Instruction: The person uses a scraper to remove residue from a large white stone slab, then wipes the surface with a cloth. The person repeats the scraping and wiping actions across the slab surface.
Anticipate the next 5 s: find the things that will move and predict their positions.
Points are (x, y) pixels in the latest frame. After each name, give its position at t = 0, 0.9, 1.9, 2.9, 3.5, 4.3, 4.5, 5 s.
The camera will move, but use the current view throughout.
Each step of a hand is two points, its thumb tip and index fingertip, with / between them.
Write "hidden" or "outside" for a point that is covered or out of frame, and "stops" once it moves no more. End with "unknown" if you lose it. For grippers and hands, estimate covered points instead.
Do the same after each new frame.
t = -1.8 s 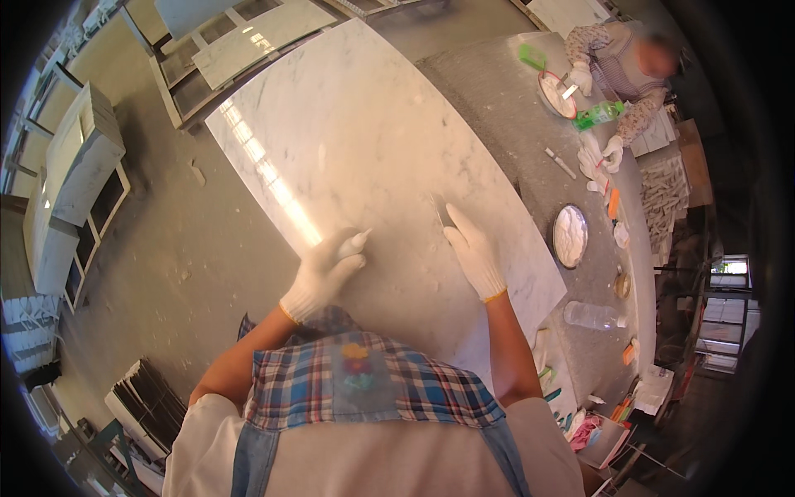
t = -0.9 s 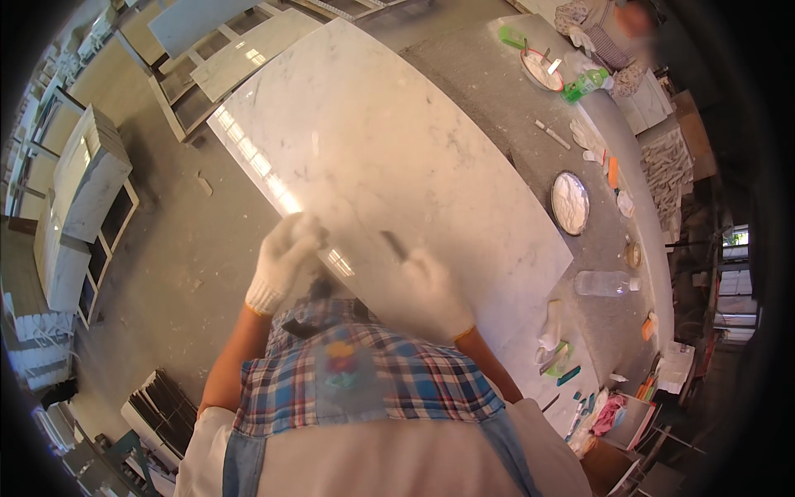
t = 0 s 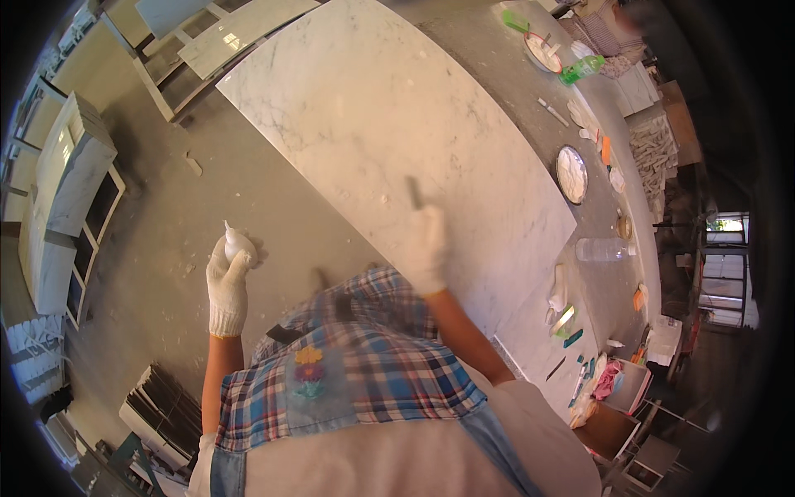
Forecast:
flat metal scraper blade: (414, 194) (342, 169) (382, 89) (472, 88) (470, 81) (478, 80) stops
left hand: (246, 253)/(246, 234) (240, 259)/(244, 243) (338, 177)/(338, 153) (389, 65)/(381, 59) (401, 66)/(388, 61) (394, 72)/(384, 71) stops
right hand: (412, 213)/(416, 205) (338, 193)/(329, 191) (383, 102)/(362, 99) (479, 102)/(484, 97) (480, 94)/(483, 92) stops

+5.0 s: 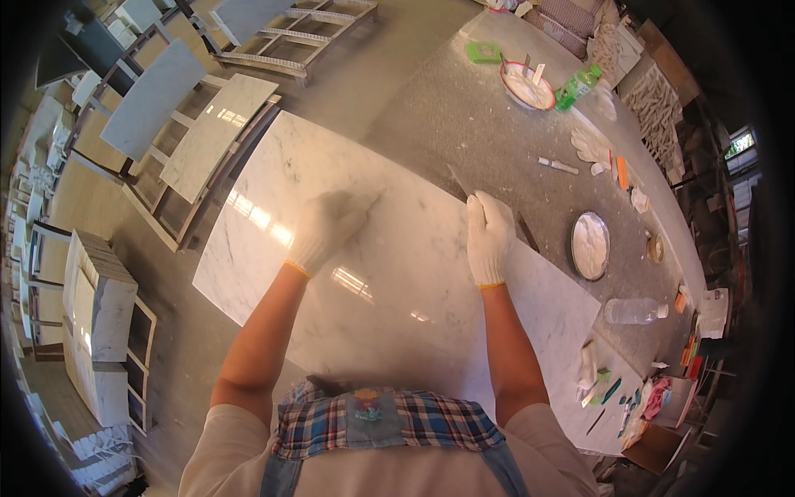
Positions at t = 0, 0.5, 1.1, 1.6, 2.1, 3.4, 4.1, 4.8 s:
small white squeeze bottle: hidden hidden hidden hidden hidden (256, 299) (290, 298) (289, 302)
left hand: (360, 216)/(351, 208) (356, 239)/(352, 235) (351, 257)/(351, 234) (349, 260)/(352, 235) (347, 256)/(349, 240) (292, 279)/(290, 263) (293, 309)/(288, 291) (293, 310)/(291, 291)

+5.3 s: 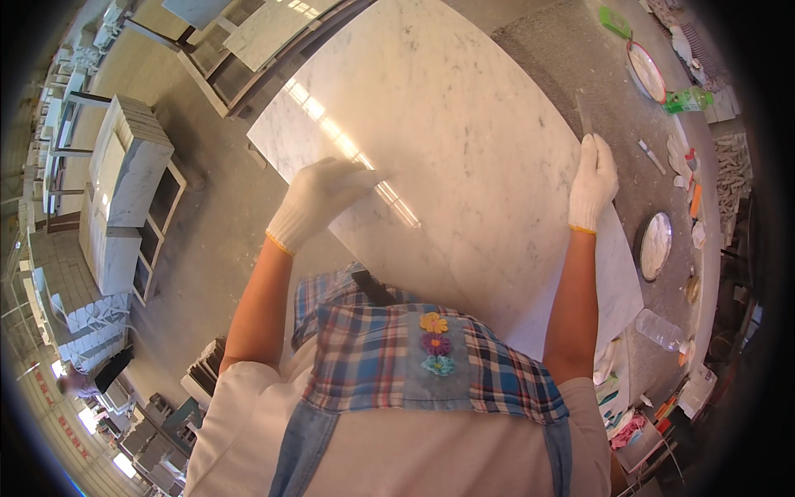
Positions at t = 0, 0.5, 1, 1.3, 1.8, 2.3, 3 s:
small white squeeze bottle: (363, 179) (365, 186) (366, 187) (366, 187) (364, 176) (328, 158) (320, 127)
flat metal scraper blade: (584, 114) (584, 114) (584, 113) (585, 114) (586, 114) (540, 139) (524, 97)
left hand: (362, 194)/(372, 171) (362, 202)/(372, 177) (362, 206)/(373, 180) (362, 205)/(370, 180) (355, 189)/(356, 168) (341, 171)/(336, 151) (330, 137)/(316, 119)

